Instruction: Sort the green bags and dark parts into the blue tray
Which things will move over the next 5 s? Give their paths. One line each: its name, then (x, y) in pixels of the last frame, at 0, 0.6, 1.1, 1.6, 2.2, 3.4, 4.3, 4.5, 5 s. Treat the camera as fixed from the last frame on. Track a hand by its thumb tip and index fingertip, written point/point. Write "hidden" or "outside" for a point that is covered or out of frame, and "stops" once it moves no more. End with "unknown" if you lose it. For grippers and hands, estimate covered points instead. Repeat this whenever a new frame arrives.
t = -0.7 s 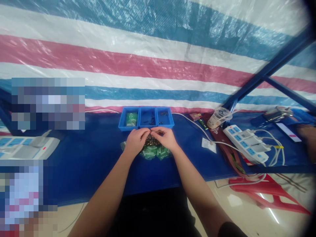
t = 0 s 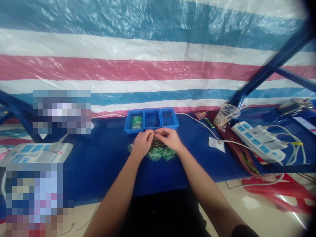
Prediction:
small dark metal part: (155, 132) (154, 132) (154, 133) (155, 133) (155, 133) (155, 132) (155, 132) (155, 131) (163, 125)
right hand: (156, 136)/(155, 132) (156, 136)/(155, 132) (155, 136)/(155, 133) (156, 135)/(155, 133) (156, 135)/(155, 133) (157, 135)/(155, 132) (156, 134)/(155, 132) (157, 134)/(155, 132) (164, 127)/(163, 126)

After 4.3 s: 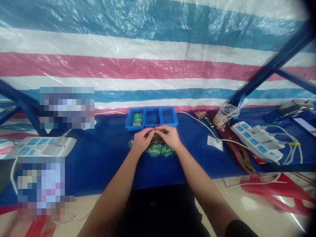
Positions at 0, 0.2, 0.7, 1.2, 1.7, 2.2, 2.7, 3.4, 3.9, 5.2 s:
small dark metal part: (155, 129) (155, 128) (163, 123) (166, 124) hidden hidden hidden hidden hidden hidden
small dark metal part: hidden hidden hidden hidden (162, 131) (157, 131) stops
right hand: (156, 131)/(155, 129) (156, 131)/(155, 130) (164, 125)/(163, 124) (167, 125)/(166, 126) (163, 132)/(163, 132) (159, 131)/(159, 131) (158, 131)/(157, 130) stops

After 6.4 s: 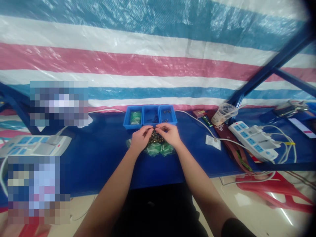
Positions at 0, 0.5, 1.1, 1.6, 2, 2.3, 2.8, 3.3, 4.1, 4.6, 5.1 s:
small green plastic bag: hidden hidden hidden hidden (167, 137) (168, 138) (170, 133) (156, 128) stops
left hand: (152, 131)/(151, 128) (151, 131)/(152, 129) (152, 131)/(151, 127) (149, 129)/(148, 127) (144, 125)/(143, 123) (145, 126)/(144, 124) (146, 127)/(146, 126) (153, 132)/(153, 129) (149, 128)/(148, 127) (150, 130)/(150, 129) (146, 129)/(149, 128)
right hand: (157, 130)/(156, 127) (156, 130)/(156, 128) (156, 130)/(156, 127) (160, 127)/(159, 125) (169, 138)/(166, 134) (172, 144)/(164, 134) (169, 135)/(168, 132) (159, 127)/(162, 125) (158, 128)/(158, 128) (159, 126)/(159, 126) (160, 125)/(160, 127)

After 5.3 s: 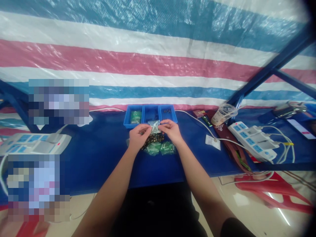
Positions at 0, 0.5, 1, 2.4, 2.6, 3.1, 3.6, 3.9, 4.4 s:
small green plastic bag: (155, 127) (155, 126) (154, 124) (154, 125) (154, 127) (154, 126) (153, 123) (154, 124) (136, 118)
left hand: (151, 129)/(150, 128) (151, 129)/(150, 127) (149, 127)/(150, 126) (148, 127)/(149, 126) (150, 129)/(148, 125) (150, 128)/(149, 127) (148, 128)/(148, 127) (150, 129)/(148, 126) (134, 122)/(132, 123)

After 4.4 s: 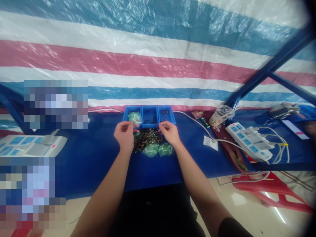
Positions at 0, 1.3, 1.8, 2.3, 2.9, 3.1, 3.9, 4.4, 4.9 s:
small dark metal part: hidden (155, 134) (156, 133) (156, 132) (153, 128) stops
left hand: (132, 123)/(130, 124) (129, 123)/(130, 122) (144, 129)/(146, 128) (144, 129)/(145, 127) (150, 132)/(150, 128) (153, 134)/(153, 129) (149, 130)/(150, 129) stops
right hand: (159, 126)/(159, 126) (154, 136)/(154, 134) (158, 135)/(157, 135) (156, 134)/(155, 133) (155, 128)/(155, 129) stops

